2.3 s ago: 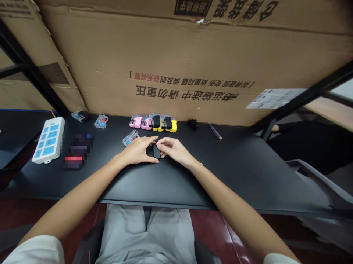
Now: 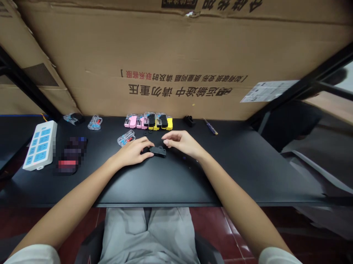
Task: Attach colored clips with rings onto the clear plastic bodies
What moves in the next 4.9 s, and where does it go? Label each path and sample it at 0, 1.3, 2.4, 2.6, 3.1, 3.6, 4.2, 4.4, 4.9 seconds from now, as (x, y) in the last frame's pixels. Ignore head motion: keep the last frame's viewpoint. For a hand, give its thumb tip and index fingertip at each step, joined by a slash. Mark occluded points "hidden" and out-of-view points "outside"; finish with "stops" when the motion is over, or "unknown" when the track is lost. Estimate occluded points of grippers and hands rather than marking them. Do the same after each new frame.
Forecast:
black plastic clip: (158, 151) (158, 153) (155, 148) (154, 151) (149, 151) (155, 138) (157, 141) (163, 132) (160, 134)
clear plastic body with red and blue parts: (126, 138) (126, 138) (128, 139) (128, 138) (134, 134) (145, 135) (148, 135) (141, 128) (146, 134)
left hand: (153, 154)/(155, 148) (152, 154)/(156, 147) (130, 130)/(124, 131) (132, 143)/(122, 139) (140, 139)/(133, 143) (150, 141)/(151, 139) (153, 140)/(152, 142) (147, 131)/(146, 133) (150, 137)/(148, 137)
right hand: (163, 143)/(162, 141) (157, 150)/(161, 145) (155, 147)/(152, 142) (153, 159)/(147, 144) (153, 153)/(151, 149) (155, 139)/(156, 142) (152, 147)/(151, 143) (158, 138)/(159, 135) (156, 140)/(160, 125)

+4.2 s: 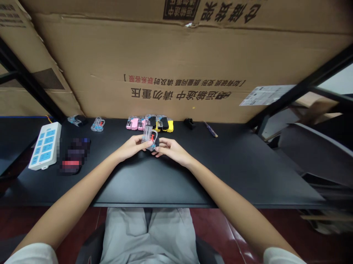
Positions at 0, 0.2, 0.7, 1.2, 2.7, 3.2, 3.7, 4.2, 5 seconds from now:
black plastic clip: (158, 142) (164, 134) (161, 135) (161, 137) (159, 139) (161, 139) (160, 132) (158, 137) (154, 132)
clear plastic body with red and blue parts: (149, 137) (143, 130) (148, 136) (150, 138) (150, 139) (151, 139) (151, 130) (151, 134) (147, 128)
left hand: (154, 142)/(153, 143) (148, 133)/(147, 134) (151, 139)/(149, 139) (154, 144)/(152, 143) (154, 146)/(152, 145) (152, 143)/(153, 139) (150, 137)/(145, 143) (152, 141)/(146, 148) (152, 138)/(148, 144)
right hand: (153, 149)/(152, 145) (159, 140)/(160, 137) (157, 142)/(161, 127) (156, 143)/(161, 131) (155, 144)/(159, 132) (161, 134)/(156, 138) (164, 134)/(163, 138) (156, 141)/(161, 149) (154, 142)/(151, 150)

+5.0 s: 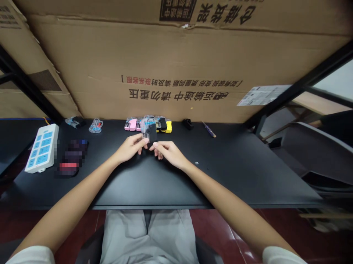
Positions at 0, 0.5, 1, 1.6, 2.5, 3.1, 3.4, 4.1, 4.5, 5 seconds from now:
black plastic clip: (153, 133) (138, 126) (137, 122) stops
clear plastic body with red and blue parts: (146, 129) (132, 124) (132, 121) stops
black plastic clip: (188, 124) (188, 124) (188, 124) (188, 125) (148, 148) (145, 150) (145, 149) (148, 149) (149, 151) (150, 152)
clear plastic body with red and blue parts: (96, 126) (96, 126) (96, 126) (123, 136) hidden hidden hidden hidden (131, 138) (131, 138)
left hand: (150, 139)/(147, 145) (133, 126)/(133, 134) (126, 123)/(126, 131) (128, 139)/(128, 137) (153, 159)/(152, 143) (149, 161)/(149, 145) (148, 160)/(149, 143) (149, 159)/(152, 143) (151, 161)/(154, 144) (151, 163)/(155, 146)
right hand: (153, 143)/(150, 151) (149, 150)/(147, 155) (150, 150)/(148, 155) (185, 131)/(188, 120) (152, 140)/(154, 142) (154, 149)/(147, 148) (156, 149)/(150, 149) (151, 147)/(151, 147) (150, 148)/(153, 145) (157, 139)/(151, 139)

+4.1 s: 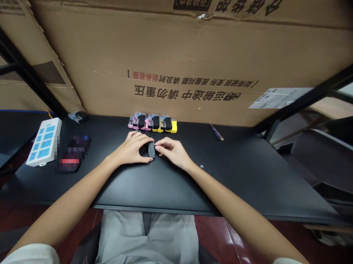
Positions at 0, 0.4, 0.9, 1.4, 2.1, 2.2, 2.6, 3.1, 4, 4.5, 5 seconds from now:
black plastic clip: (152, 150) (153, 152) (153, 153) (155, 157) (157, 156) (158, 153) (157, 154) (156, 156) (153, 154) (158, 145) (166, 139)
clear plastic body with red and blue parts: hidden (133, 136) (133, 136) (133, 136) (133, 136) (133, 136) (133, 136) (133, 136) (136, 136) (142, 144) (151, 135)
left hand: (152, 159)/(155, 143) (154, 162)/(157, 144) (154, 163)/(158, 146) (151, 168)/(158, 151) (155, 167)/(155, 150) (153, 161)/(152, 153) (152, 157)/(153, 151) (152, 158)/(154, 152) (138, 140)/(130, 136) (147, 146)/(139, 148) (153, 142)/(149, 139)
right hand: (155, 147)/(154, 146) (153, 148)/(156, 145) (160, 139)/(154, 138) (159, 145)/(152, 144) (164, 147)/(160, 145) (163, 148)/(161, 147) (161, 150)/(160, 148) (157, 153)/(157, 151) (158, 156)/(149, 149) (158, 146)/(157, 144) (162, 145)/(165, 125)

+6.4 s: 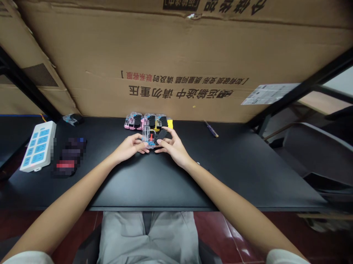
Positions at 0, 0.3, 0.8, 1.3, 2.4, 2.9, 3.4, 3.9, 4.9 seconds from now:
right hand: (156, 140)/(161, 128) (155, 142)/(159, 128) (154, 143)/(160, 130) (156, 140)/(164, 131) (154, 142)/(158, 130) (154, 142)/(158, 128) (152, 144)/(158, 126) stops

